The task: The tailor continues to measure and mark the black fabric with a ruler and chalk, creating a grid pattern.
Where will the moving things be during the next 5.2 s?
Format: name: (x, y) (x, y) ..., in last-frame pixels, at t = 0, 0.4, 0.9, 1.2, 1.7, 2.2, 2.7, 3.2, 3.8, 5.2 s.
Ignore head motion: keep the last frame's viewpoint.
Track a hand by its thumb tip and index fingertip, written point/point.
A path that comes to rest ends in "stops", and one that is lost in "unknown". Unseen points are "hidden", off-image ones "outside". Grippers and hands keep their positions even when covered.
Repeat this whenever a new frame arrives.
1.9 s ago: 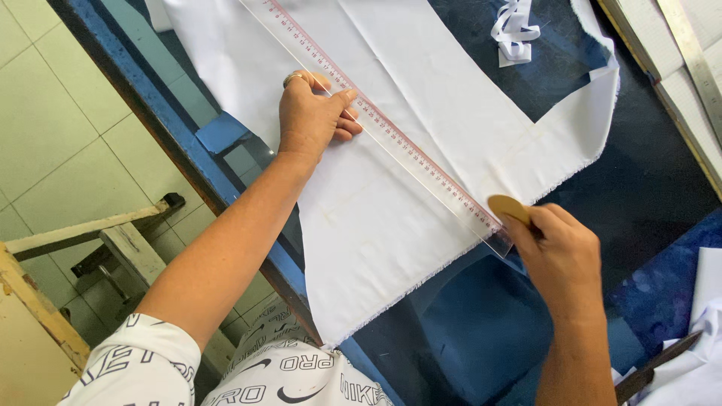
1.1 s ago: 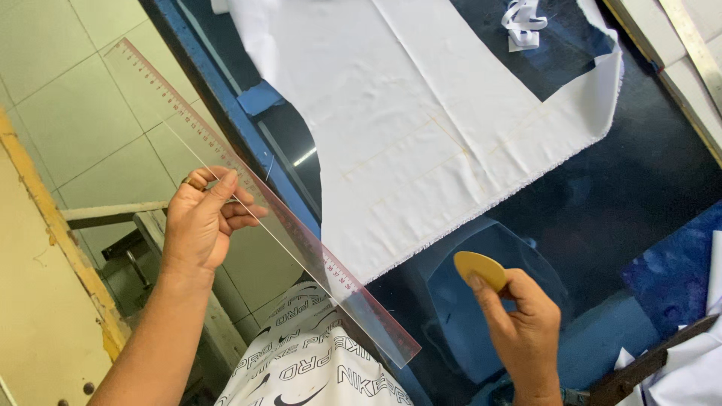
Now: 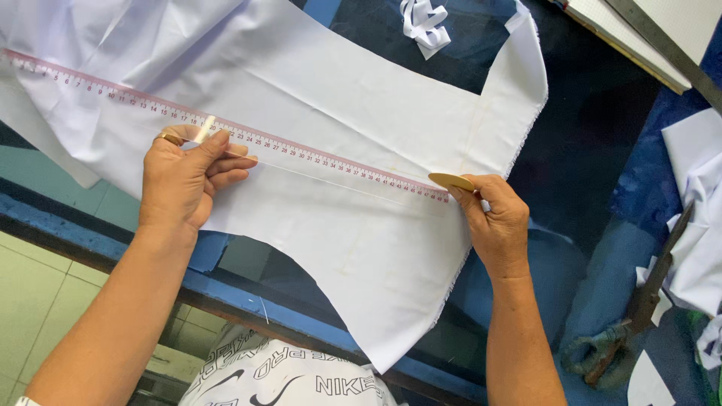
clear ruler with red scale: (231, 138) (230, 137) (213, 124) (205, 123) (151, 138) (304, 186) (350, 200) (358, 187) stops
yellow tailor's chalk: (452, 183) (451, 182) (441, 180) (385, 159) (495, 268) (461, 343) (434, 265) (407, 175) (409, 152) (345, 316)
left hand: (223, 134)/(200, 135) (227, 131)/(203, 136) (227, 125)/(202, 129) (227, 127)/(202, 131) (82, 62)/(93, 57) (305, 174)/(303, 151) (359, 198)/(354, 182) (357, 199)/(355, 182) (357, 199)/(355, 183) (355, 202)/(352, 188)
right hand: (454, 188)/(455, 185) (451, 186)/(451, 183) (443, 185)/(443, 181) (389, 168)/(390, 164) (495, 278)/(488, 262) (463, 354)/(457, 341) (433, 274)/(437, 275) (402, 181)/(426, 164) (406, 157)/(426, 137) (342, 330)/(350, 301)

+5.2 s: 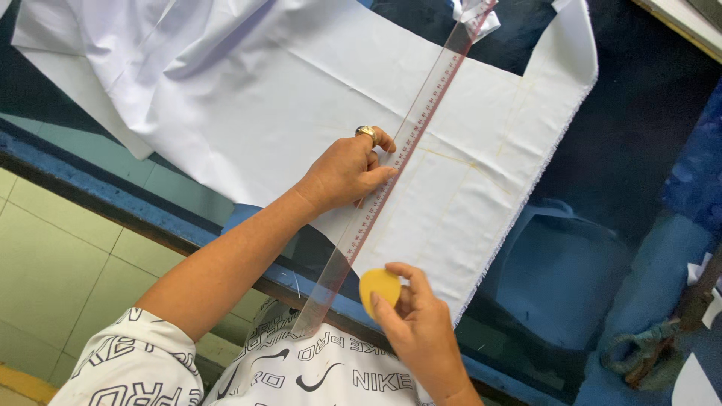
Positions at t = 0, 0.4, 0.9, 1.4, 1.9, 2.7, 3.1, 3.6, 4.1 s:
clear ruler with red scale: (395, 164) (377, 118) (369, 92) (365, 83) (367, 83) (286, 127) (278, 105) (258, 95) (603, 145)
yellow tailor's chalk: (379, 291) (502, 276) (547, 189) (544, 192) (505, 161) (497, 153) (493, 151) (424, 125) (623, 286)
left hand: (393, 177)/(390, 164) (383, 114)/(370, 112) (390, 100)/(362, 97) (387, 92)/(359, 88) (387, 92)/(362, 91) (307, 129)/(283, 134) (312, 115)/(288, 118) (315, 121)/(291, 124) (451, 193)/(439, 193)
right hand: (376, 304)/(384, 277) (497, 288)/(501, 280) (548, 192)/(546, 190) (547, 196)/(545, 196) (505, 168)/(506, 166) (496, 156)/(494, 153) (493, 155)/(491, 151) (426, 137)/(428, 134) (628, 299)/(618, 290)

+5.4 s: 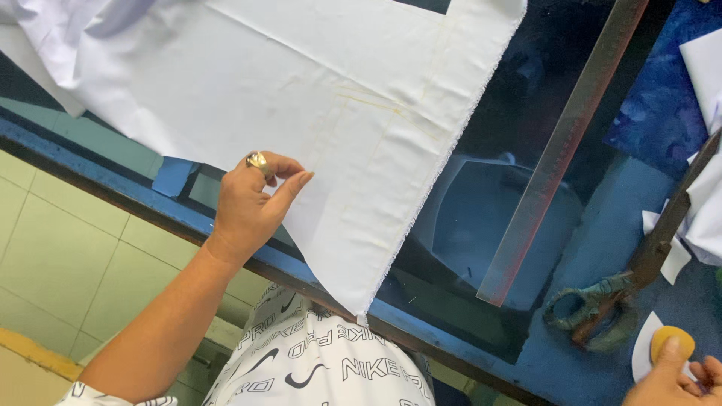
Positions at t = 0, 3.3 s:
large shears with teal handles: (648, 259) (455, 274)
large white fabric: (254, 73) (311, 89)
left hand: (307, 180)/(300, 181) (371, 287)/(363, 293)
right hand: (675, 345)/(709, 364) (519, 341)/(494, 309)

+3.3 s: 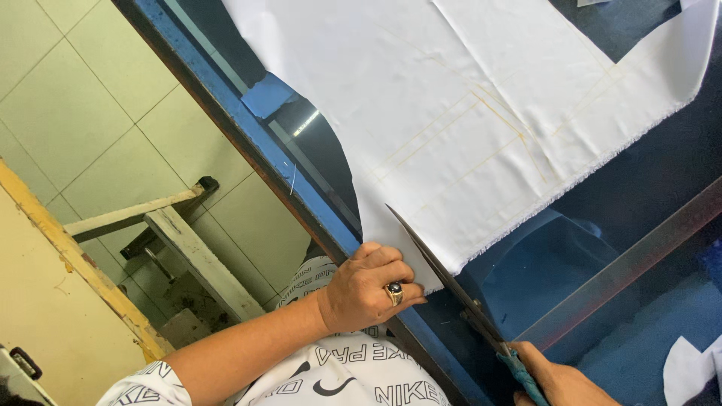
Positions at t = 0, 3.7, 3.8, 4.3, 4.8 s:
large shears with teal handles: (474, 310) (389, 314) (401, 304) (431, 291) (448, 285)
large white fabric: (440, 73) outside stops
left hand: (428, 298)/(415, 299) (444, 256)/(443, 262) (446, 256)/(444, 261) (440, 258)/(441, 262) (442, 261)/(445, 264)
right hand: (516, 401)/(500, 359) (322, 349)/(351, 340) (333, 343)/(358, 335) (370, 330)/(382, 317) (387, 319)/(393, 307)

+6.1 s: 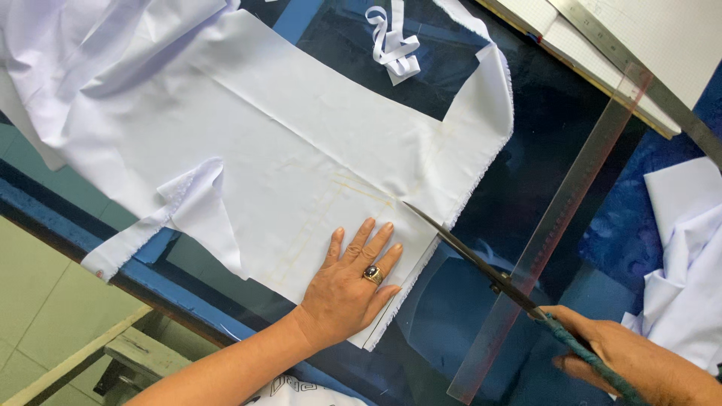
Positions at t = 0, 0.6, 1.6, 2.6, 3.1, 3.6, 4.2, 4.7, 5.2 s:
large shears with teal handles: (508, 288) (500, 278) (489, 225) hidden hidden (255, 383) (264, 373) (267, 349) (271, 308)
large white fabric: (248, 124) (248, 124) (248, 124) (199, 116) (207, 89) stops
left hand: (400, 291)/(402, 255) (401, 290)/(401, 255) (399, 291)/(401, 255) (303, 193)/(306, 180) (228, 290)/(245, 269) (228, 272)/(227, 273) (229, 273)/(228, 273) (228, 277)/(227, 277) (224, 272)/(225, 274)
right hand: (561, 367)/(531, 324) (553, 354)/(526, 316) (563, 278)/(532, 253) unknown

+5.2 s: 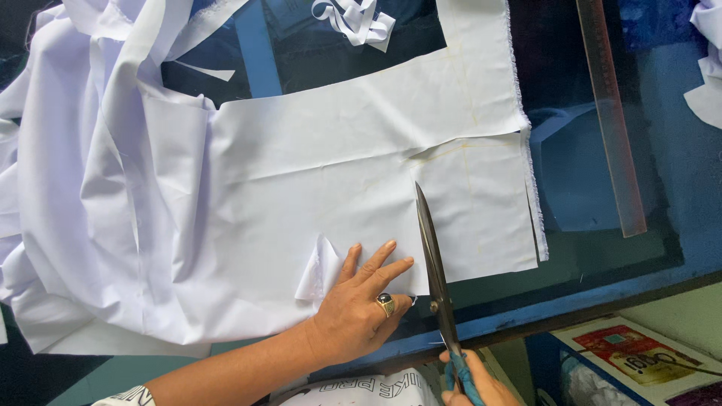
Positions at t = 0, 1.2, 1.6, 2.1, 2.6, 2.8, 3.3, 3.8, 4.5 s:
large shears with teal handles: (442, 304) (458, 299) (635, 210) (676, 123) (674, 133) (695, 143) stops
large white fabric: (237, 197) (237, 197) (236, 212) (242, 216) (210, 197) (233, 209) (234, 209) (249, 206) (249, 206)
rectangular white fabric piece: hidden (472, 216) (472, 216) (472, 216) (472, 216) (472, 216) (472, 216) (474, 210) (455, 259)
left hand: (403, 310)/(403, 310) (404, 308)/(405, 302) (409, 300)/(408, 278) (395, 248)/(386, 229) (364, 200)/(361, 187) (431, 205)/(430, 180) (434, 153)/(416, 111) (436, 222)/(447, 196) (499, 276)/(496, 240)
right hand: (443, 391)/(443, 359) (466, 388)/(464, 351) (614, 279)/(618, 269) (653, 199)/(688, 165) (659, 210)/(690, 173) (638, 220)/(650, 197) (532, 163)/(539, 164) (572, 207)/(569, 209) (670, 225)/(700, 192)

